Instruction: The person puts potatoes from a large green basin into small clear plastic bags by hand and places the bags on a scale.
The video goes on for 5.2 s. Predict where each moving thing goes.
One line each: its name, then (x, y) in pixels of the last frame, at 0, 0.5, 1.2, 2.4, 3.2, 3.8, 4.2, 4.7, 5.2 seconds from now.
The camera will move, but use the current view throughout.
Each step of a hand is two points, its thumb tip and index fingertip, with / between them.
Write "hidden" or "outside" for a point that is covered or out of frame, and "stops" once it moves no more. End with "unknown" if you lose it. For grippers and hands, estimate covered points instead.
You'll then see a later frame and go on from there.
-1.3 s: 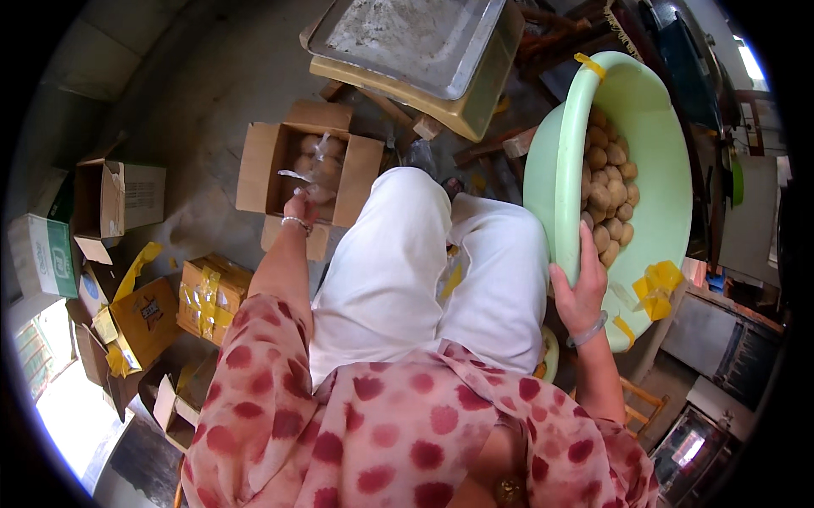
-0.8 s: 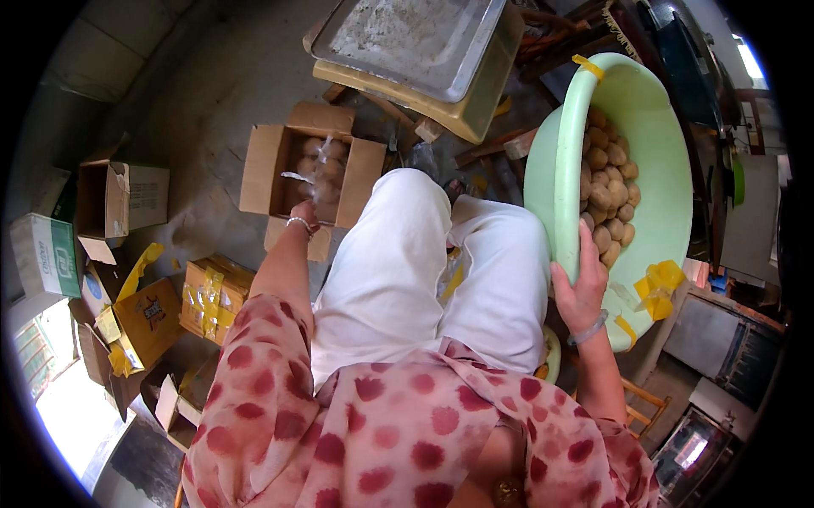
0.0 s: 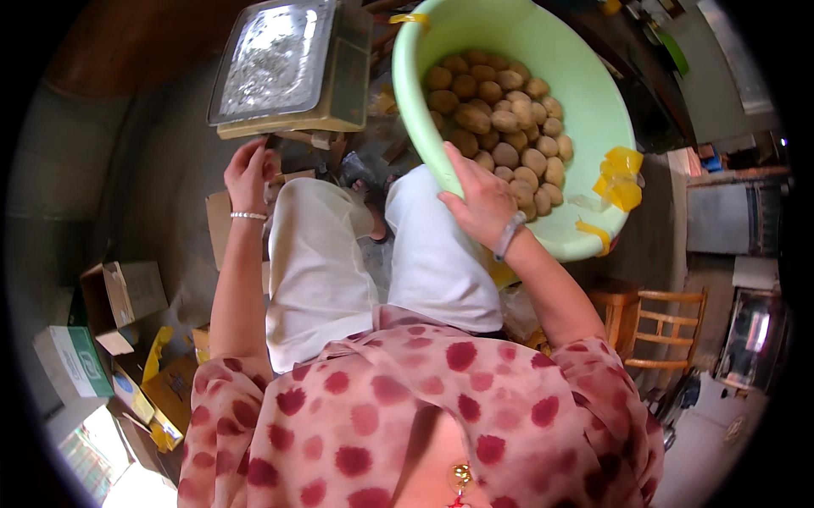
large green basin: (513, 124) (541, 134) stops
open clear plastic bag: hidden hidden hidden (549, 288) (462, 218) (475, 203) (476, 222) (474, 212) (508, 137)
left hand: (260, 149)/(262, 141) (499, 156)/(496, 143) (486, 151)/(482, 144) (538, 291)/(557, 255) (445, 167)/(444, 156) (410, 144)/(406, 138) (435, 152)/(443, 140) (476, 170)/(501, 170) (467, 155)/(458, 113)
right hand: (447, 196)/(453, 146) (510, 268)/(503, 261) (507, 263)/(508, 248) (574, 265)/(570, 265) (507, 241)/(501, 211) (543, 225)/(541, 209) (560, 184)/(606, 115) (501, 219)/(471, 197) (527, 148)/(542, 94)

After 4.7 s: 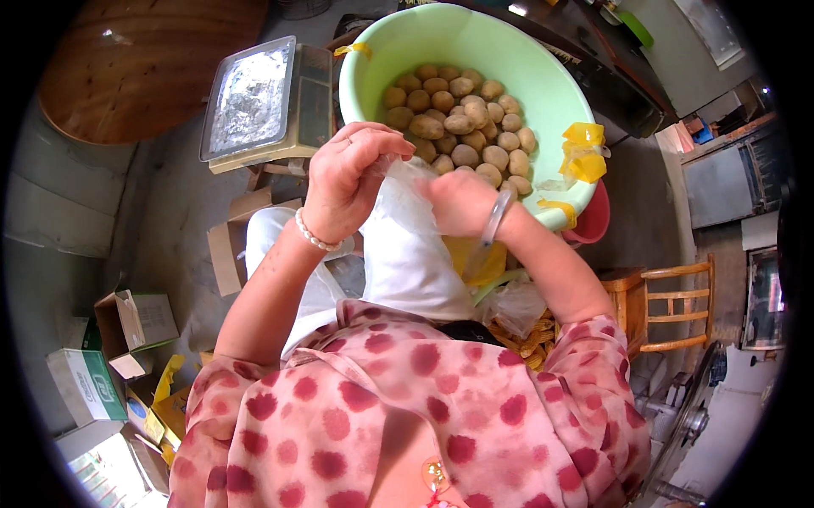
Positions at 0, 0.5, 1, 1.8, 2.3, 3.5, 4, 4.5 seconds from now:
open clear plastic bag: (407, 197) (442, 131) (443, 144) (452, 161) (458, 165) (444, 170) (455, 164) (458, 160)
left hand: (386, 155)/(402, 148) (403, 153)/(391, 119) (411, 140)/(410, 114) (430, 117)/(421, 127) (422, 129)/(420, 129) (437, 137)/(429, 135) (432, 133)/(422, 134) (442, 130)/(438, 136)
right hand: (445, 205)/(418, 192) (463, 139)/(472, 88) (472, 147)/(434, 108) (516, 173)/(514, 168) (505, 199)/(504, 197) (446, 161)/(444, 154) (521, 177)/(521, 172) (509, 206)/(511, 196)

